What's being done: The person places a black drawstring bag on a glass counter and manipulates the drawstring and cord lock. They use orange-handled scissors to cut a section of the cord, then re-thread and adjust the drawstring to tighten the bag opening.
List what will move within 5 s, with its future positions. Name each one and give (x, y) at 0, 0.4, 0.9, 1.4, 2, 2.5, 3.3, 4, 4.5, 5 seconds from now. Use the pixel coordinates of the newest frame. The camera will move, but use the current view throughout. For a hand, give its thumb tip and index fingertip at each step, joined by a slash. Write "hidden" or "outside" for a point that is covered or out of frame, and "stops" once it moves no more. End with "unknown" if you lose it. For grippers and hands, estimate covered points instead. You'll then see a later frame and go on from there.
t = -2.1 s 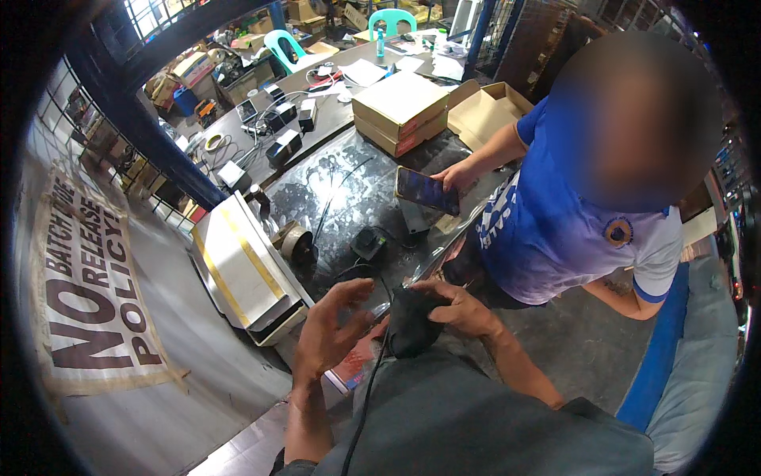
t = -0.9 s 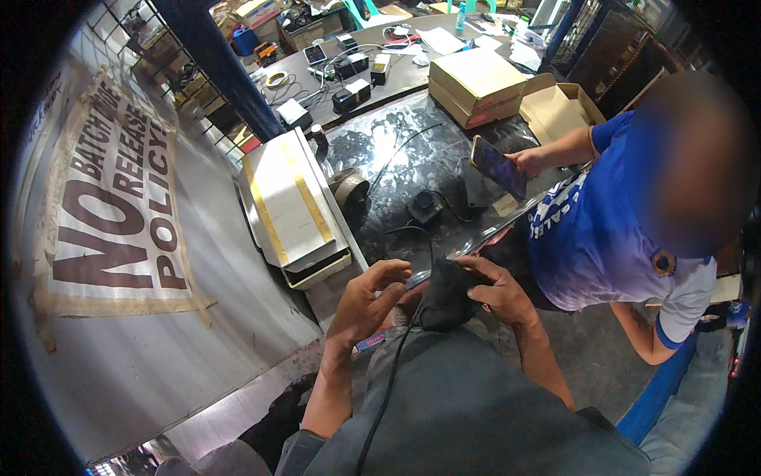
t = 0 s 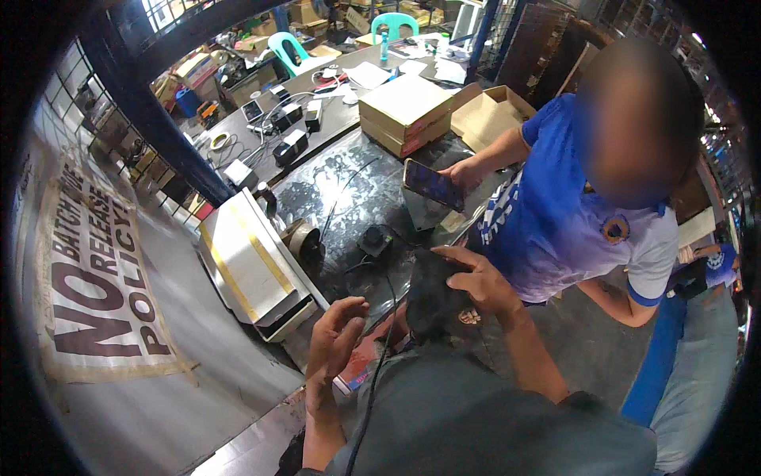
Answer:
black mesh bag: (435, 295) (408, 264) (438, 292) (437, 317) (258, 266) (231, 320) (311, 390) (322, 397) (355, 465) (396, 407)
black cable ties: (344, 187) (344, 187) (344, 187) (344, 187) (344, 187) (341, 182) (342, 108) (204, 371) (318, 418) hidden
left hand: (360, 319)/(362, 300) (390, 290)/(379, 244) (391, 323)/(383, 287) (398, 327)/(374, 275) (176, 259)/(158, 211) (168, 350)/(157, 321) (281, 395)/(280, 384) (273, 372)/(286, 370) (343, 438)/(346, 438) (396, 383)/(399, 383)
right hand: (453, 284)/(434, 254) (441, 256)/(407, 209) (489, 290)/(467, 248) (469, 311)/(435, 284) (409, 216)/(400, 203) (345, 199)/(340, 198) (342, 117)/(344, 117) (383, 281)/(375, 269) (391, 247)/(367, 227) (393, 252)/(366, 236)

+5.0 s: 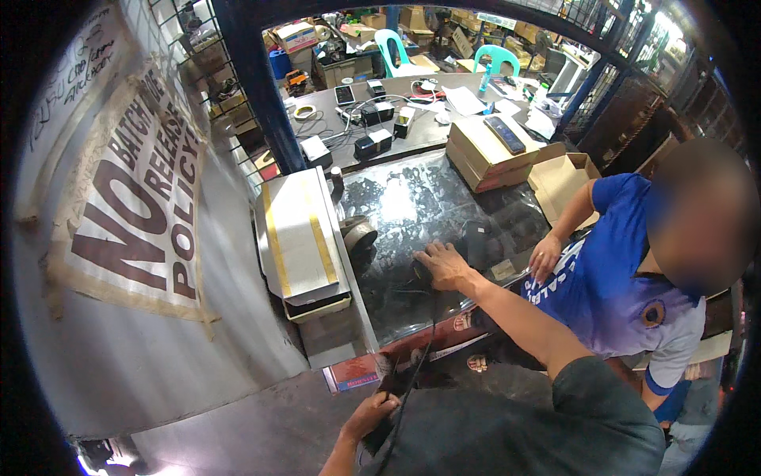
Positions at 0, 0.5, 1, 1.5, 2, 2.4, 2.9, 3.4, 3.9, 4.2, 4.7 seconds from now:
black mesh bag: (383, 422) (417, 377) (409, 367) (409, 369) (408, 368) (413, 364) (412, 377) (446, 391) (533, 409) (570, 412) (614, 406)
black cable ties: hidden hidden hidden (412, 290) (406, 289) (415, 287) (442, 307) (500, 342) (590, 380) (618, 394) (651, 385)
small black device with fan and cable: (424, 269) (439, 293) (431, 318) (444, 308) (440, 311) (445, 310) (461, 347) (505, 374) (575, 406) (605, 421) (639, 412)
black power bank with white label: (477, 242) (477, 242) (477, 242) (477, 242) (472, 237) (479, 251) (528, 330) (565, 380) (615, 426) (627, 437) (655, 423)
left hand: (393, 400)/(394, 402) (418, 325)/(428, 330) (411, 296)/(439, 301) (426, 303)/(446, 315) (425, 313)/(437, 327) (429, 311)/(440, 325) (450, 344)/(455, 352) (493, 365)/(487, 375) (571, 394)/(557, 401) (601, 412)/(586, 422) (638, 405)/(624, 413)
right hand: (436, 277)/(417, 253) (446, 309)/(427, 277) (444, 331)/(419, 301) (471, 292)/(471, 257) (457, 249)/(485, 236) (476, 251)/(483, 245) (530, 332)/(525, 315) (565, 385)/(561, 362) (610, 426)/(611, 413) (623, 446)/(622, 435) (652, 432)/(650, 420)

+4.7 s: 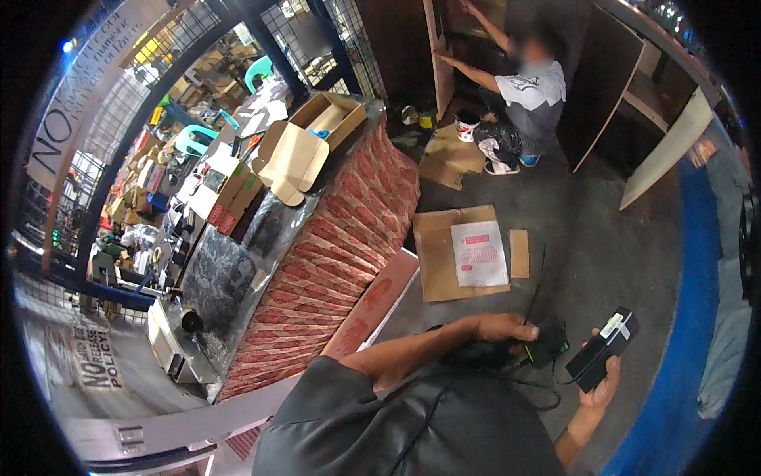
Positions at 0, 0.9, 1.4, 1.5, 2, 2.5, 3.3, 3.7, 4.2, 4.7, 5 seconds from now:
black mesh bag: (478, 355) (461, 361) (314, 368) (298, 365) (257, 338) (247, 332) (232, 348) (172, 327) (185, 315) (181, 288) (209, 293)
black cable ties: (534, 295) hidden hidden hidden hidden (229, 290) (169, 306) (138, 314) (125, 332) (202, 313) (188, 308)
small black device with fan and cable: (547, 344) (487, 297) (309, 315) (290, 316) (252, 287) (249, 285) (243, 290) stops
black power bank with white label: (602, 349) (540, 248) (322, 246) (298, 257) (268, 249) (260, 241) (236, 244) stops
left hand: (539, 332)/(527, 348) (469, 304)/(482, 298) (292, 322)/(309, 313) (273, 323)/(288, 311) (242, 292)/(256, 297) (245, 287)/(256, 301) (222, 314)/(236, 315) (147, 303)/(166, 297) (103, 336)/(104, 319) (213, 320)/(214, 319) (195, 313)/(195, 316)
right hand: (614, 357)/(613, 326) (548, 246)/(529, 226) (318, 251)/(317, 238) (292, 260)/(294, 242) (256, 253)/(271, 237) (254, 253)/(268, 229) (228, 258)/(234, 237) (189, 320)/(193, 317) (192, 305)/(188, 299) (179, 276)/(181, 268) (211, 251)/(217, 243)

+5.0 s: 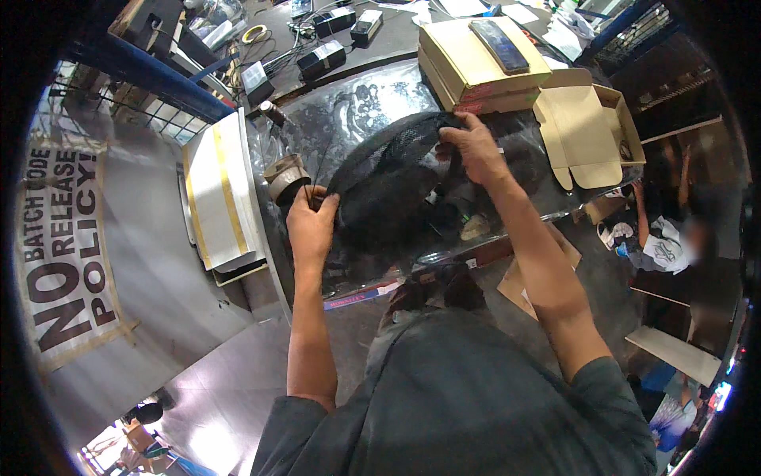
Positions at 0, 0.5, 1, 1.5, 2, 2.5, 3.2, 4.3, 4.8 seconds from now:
black mesh bag: (386, 184) (395, 179) (396, 179) (401, 170) (382, 176) (389, 178) (392, 176) (392, 174) (393, 163)
black cable ties: (319, 176) (337, 173) (344, 172) (364, 142) (329, 151) (332, 153) hidden (357, 151) (368, 152)
black power bank with white label: (494, 167) (494, 167) (494, 167) (494, 167) (494, 167) (494, 167) (494, 157) (417, 178) (405, 173)
left hand: (333, 196)/(325, 196) (349, 195)/(340, 197) (356, 193)/(345, 198) (364, 165)/(354, 165) (334, 164)/(326, 159) (347, 174)/(333, 167) (359, 174)/(344, 164) (371, 180)/(358, 172) (380, 185)/(369, 175)
right hand: (442, 133)/(443, 121) (396, 202)/(387, 188) (424, 197)/(415, 187) (394, 183)/(389, 181) (419, 217)/(409, 203) (488, 174)/(518, 150) (491, 178)/(507, 152) (414, 186)/(420, 177) (394, 156)/(402, 158)

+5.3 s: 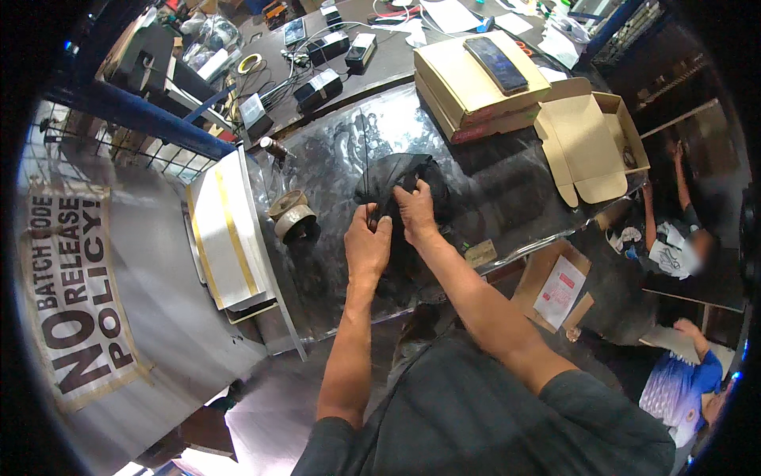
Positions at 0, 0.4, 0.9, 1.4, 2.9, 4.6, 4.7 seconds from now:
black mesh bag: (400, 184) (398, 184) (405, 187) (393, 207) stops
black cable ties: (367, 178) (371, 187) (372, 192) hidden hidden (335, 244) (334, 244)
small black device with fan and cable: (446, 243) (446, 243) (446, 243) (446, 243) (413, 252) (372, 252) (373, 252)
black power bank with white label: (402, 193) (397, 182) (389, 177) (380, 198) stops
left hand: (387, 217)/(374, 207) (374, 217)/(364, 202) (372, 214)/(366, 201) (362, 239)/(348, 232) (388, 261)/(376, 259) (364, 264)/(355, 265) (365, 265)/(355, 265)
right hand: (391, 187)/(408, 177) (380, 187)/(408, 171) (376, 190)/(404, 167) (458, 230)/(469, 210) (434, 246)/(433, 235) (392, 237)/(390, 227) (391, 237)/(390, 228)

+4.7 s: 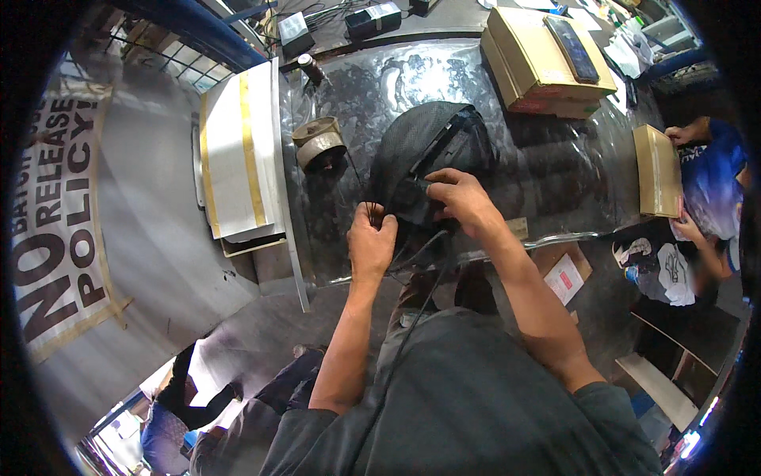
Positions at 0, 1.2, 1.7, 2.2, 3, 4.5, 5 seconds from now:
black mesh bag: (430, 155) (423, 165) (420, 164) (419, 174) stops
black cable ties: (360, 184) (392, 182) (391, 198) (389, 158) (388, 146) (375, 186) (366, 162)
left hand: (390, 214)/(379, 212) (396, 212)/(363, 183) (408, 216)/(371, 181) (390, 173)/(374, 164) (386, 165)/(374, 159) (391, 204)/(378, 199) (383, 216)/(371, 208)
right hand: (428, 189)/(425, 180) (439, 162)/(427, 145) (438, 185)/(418, 175) (418, 158)/(396, 142) (420, 148)/(403, 137) (434, 200)/(394, 187) (428, 205)/(389, 185)

